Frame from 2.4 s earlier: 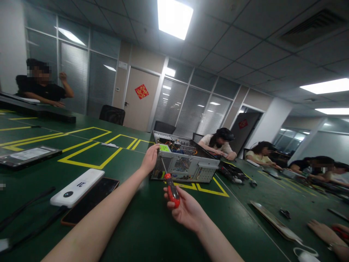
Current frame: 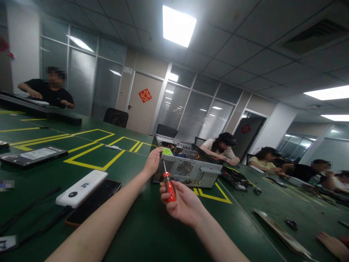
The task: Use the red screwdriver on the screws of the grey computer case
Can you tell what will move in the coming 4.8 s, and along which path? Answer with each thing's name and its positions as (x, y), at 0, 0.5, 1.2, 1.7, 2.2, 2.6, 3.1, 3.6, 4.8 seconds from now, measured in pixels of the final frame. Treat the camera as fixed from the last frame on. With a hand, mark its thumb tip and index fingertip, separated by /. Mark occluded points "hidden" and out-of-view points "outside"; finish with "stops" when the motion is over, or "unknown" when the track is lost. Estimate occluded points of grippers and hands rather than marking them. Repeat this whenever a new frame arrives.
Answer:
red and black screwdriver: (168, 181) (171, 182) (169, 183) (171, 182) (172, 178) (176, 177) (177, 174) (174, 176) (173, 177)
right hand: (170, 181)/(163, 182) (174, 181)/(170, 184) (174, 184)/(167, 185) (169, 187)/(167, 187) (182, 191)/(172, 178) (179, 185)/(174, 172) (182, 184)/(175, 175) (176, 186)/(174, 170) (179, 192)/(172, 180)

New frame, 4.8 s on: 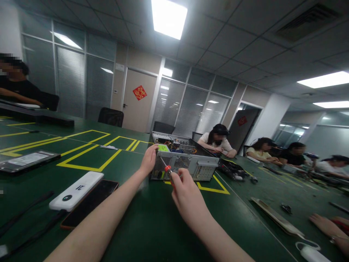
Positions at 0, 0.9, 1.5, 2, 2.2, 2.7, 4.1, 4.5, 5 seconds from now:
red and black screwdriver: (170, 172) (174, 172) (173, 173) (174, 171) (173, 170) (172, 173) (174, 173) (178, 167) (175, 164)
right hand: (177, 187)/(169, 176) (176, 178)/(178, 172) (174, 184)/(174, 174) (177, 181)/(176, 170) (179, 179)/(175, 172) (175, 181)/(178, 180) (183, 169)/(180, 166) (184, 168)/(183, 160) (181, 173)/(179, 165)

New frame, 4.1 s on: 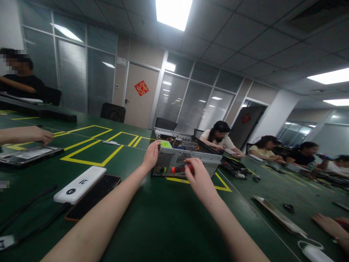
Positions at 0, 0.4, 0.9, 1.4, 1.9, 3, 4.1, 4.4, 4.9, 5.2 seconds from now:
red and black screwdriver: (177, 170) (181, 163) (179, 161) (178, 161) (178, 162) (175, 166) (176, 167) (180, 163) (167, 192) (167, 192)
right hand: (186, 166)/(183, 163) (187, 165)/(187, 156) (184, 170)/(182, 162) (185, 171)/(183, 162) (184, 171)/(182, 163) (177, 175)/(182, 169) (179, 173)/(186, 175) (184, 170)/(188, 168) (171, 202)/(171, 192) (170, 203)/(169, 194)

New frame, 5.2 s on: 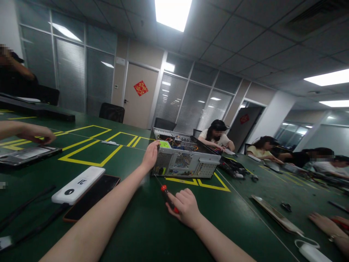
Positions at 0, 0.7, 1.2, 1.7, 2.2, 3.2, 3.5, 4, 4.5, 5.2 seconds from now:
red and black screwdriver: (166, 192) (166, 192) (161, 192) (159, 191) (161, 189) (164, 185) (162, 189) stops
right hand: (169, 203)/(168, 194) (169, 202)/(167, 194) (161, 209)/(161, 198) (157, 212)/(156, 207) (165, 207)/(158, 198) (168, 201)/(163, 189) (163, 203)/(161, 196) (168, 199)/(163, 181) stops

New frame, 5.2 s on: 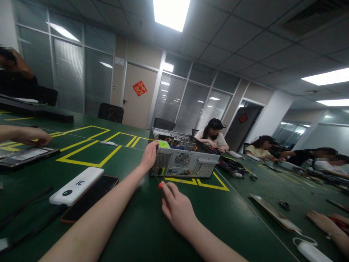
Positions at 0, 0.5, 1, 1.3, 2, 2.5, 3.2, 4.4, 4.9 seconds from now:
red and black screwdriver: (162, 188) (161, 188) (163, 187) (164, 191) (160, 192) (158, 193) (155, 195) (162, 192) (161, 193)
right hand: (165, 201)/(160, 182) (166, 201)/(159, 183) (167, 201)/(162, 187) (165, 201)/(169, 196) (165, 194)/(158, 200) (158, 201)/(155, 203) (159, 210)/(155, 202) (166, 194)/(163, 201) (163, 197)/(161, 205)

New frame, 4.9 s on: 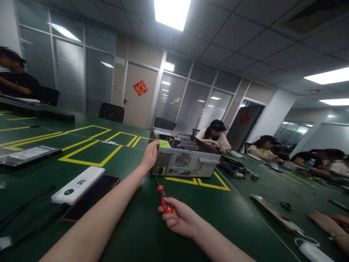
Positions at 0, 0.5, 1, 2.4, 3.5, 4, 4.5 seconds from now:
red and black screwdriver: (162, 193) (163, 192) (162, 193) (165, 193) (164, 193) (164, 193) (169, 197)
right hand: (164, 197)/(162, 204) (168, 192)/(163, 199) (166, 195)/(159, 199) (167, 194)/(164, 198) (167, 193)/(162, 199) (168, 193)/(162, 198) (170, 199)/(167, 204)

